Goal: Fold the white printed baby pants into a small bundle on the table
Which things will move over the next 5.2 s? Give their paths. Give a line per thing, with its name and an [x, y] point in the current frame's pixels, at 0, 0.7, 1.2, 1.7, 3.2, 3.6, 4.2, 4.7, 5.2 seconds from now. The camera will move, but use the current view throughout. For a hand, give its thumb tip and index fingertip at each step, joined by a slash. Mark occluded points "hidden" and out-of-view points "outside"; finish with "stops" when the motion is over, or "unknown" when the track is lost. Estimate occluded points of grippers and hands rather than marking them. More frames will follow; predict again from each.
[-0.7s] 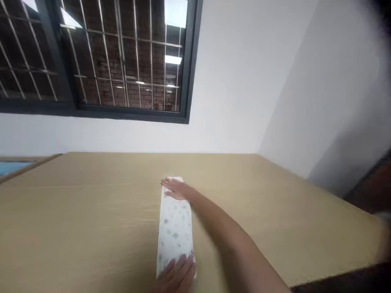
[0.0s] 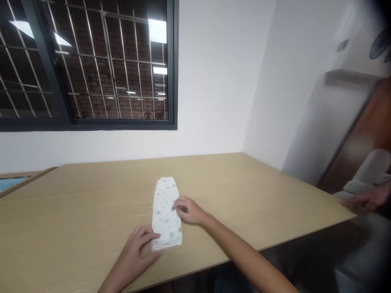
white printed baby pants: [166, 214] [166, 208] [169, 210] [166, 194] [167, 190] [167, 190] [166, 189] [167, 192] [166, 188]
left hand: [159, 247]/[161, 235] [158, 238]/[162, 235] [167, 233]/[169, 230] unknown
right hand: [180, 210]/[172, 210] [179, 228]/[178, 228] [175, 226]/[175, 227] [172, 193]/[170, 193] [167, 187]/[166, 179] [173, 188]/[171, 181] [173, 202]/[171, 196] [177, 206]/[174, 202] [172, 179]/[171, 180]

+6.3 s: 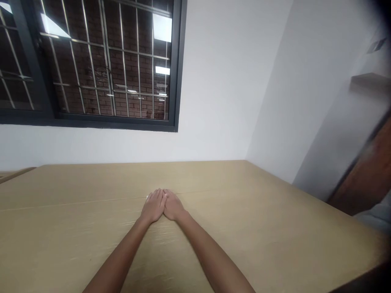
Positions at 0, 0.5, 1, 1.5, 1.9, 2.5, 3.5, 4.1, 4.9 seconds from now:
white printed baby pants: [160, 200] [160, 203] [162, 202] [160, 202] [160, 214] outside outside outside outside
left hand: [165, 196]/[164, 191] [157, 198]/[156, 191] [155, 196]/[150, 190] [160, 200]/[159, 194] [160, 210]/[160, 202] outside unknown
right hand: [160, 201]/[158, 190] [163, 200]/[163, 190] [169, 195]/[173, 188] [163, 201]/[161, 193] [164, 212]/[161, 205] outside outside outside outside

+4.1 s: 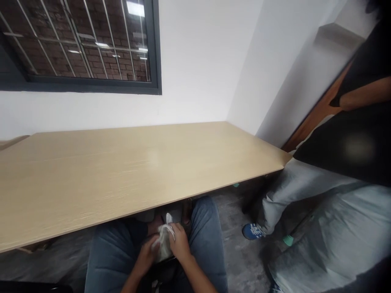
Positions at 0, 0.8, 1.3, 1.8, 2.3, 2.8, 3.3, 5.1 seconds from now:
white printed baby pants: [164, 240] [166, 235] [154, 173] [156, 170] [156, 171] [153, 170] [153, 169] [144, 175]
right hand: [172, 233]/[166, 226] [179, 233]/[178, 231] [169, 144]/[171, 149] [167, 143]/[169, 146] [167, 145]/[167, 147] [168, 146]/[167, 142] [170, 146]/[166, 145] [149, 159]/[147, 160]

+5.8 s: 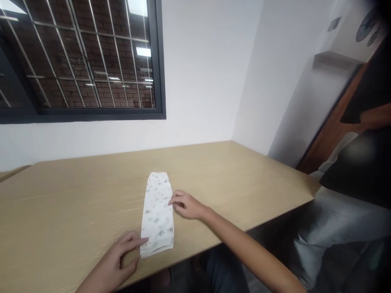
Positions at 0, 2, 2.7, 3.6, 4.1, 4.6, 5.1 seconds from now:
white printed baby pants: [158, 214] [158, 208] [157, 211] [161, 194] [160, 184] [162, 188] [160, 186]
left hand: [136, 250]/[149, 235] [167, 256]/[170, 233] [151, 246]/[157, 238] [156, 211]/[159, 213] [153, 173]/[151, 178] [157, 170]/[156, 166] [162, 178]/[159, 171]
right hand: [175, 203]/[168, 204] [157, 171]/[157, 165] [175, 230]/[167, 228] [167, 207]/[169, 209] unknown

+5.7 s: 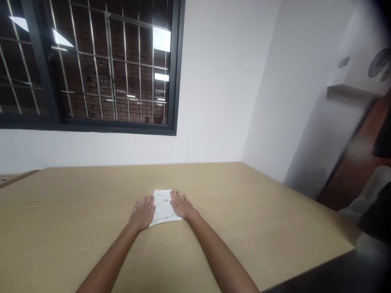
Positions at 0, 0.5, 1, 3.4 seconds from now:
left hand: [154, 205]/[154, 197] [158, 219]/[157, 214] [156, 219]/[160, 219] [159, 198]/[153, 190]
right hand: [171, 200]/[170, 192] [170, 227]/[168, 215] [174, 224]/[172, 217] [174, 196]/[175, 189]

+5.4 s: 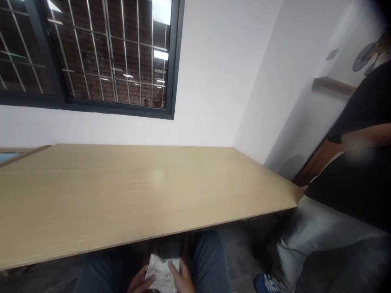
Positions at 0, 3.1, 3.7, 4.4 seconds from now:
white printed baby pants: [162, 273] [158, 278] [165, 262] [161, 205]
left hand: [155, 273]/[157, 269] [147, 270]/[145, 276] [139, 255]/[133, 262] [151, 170]/[141, 174]

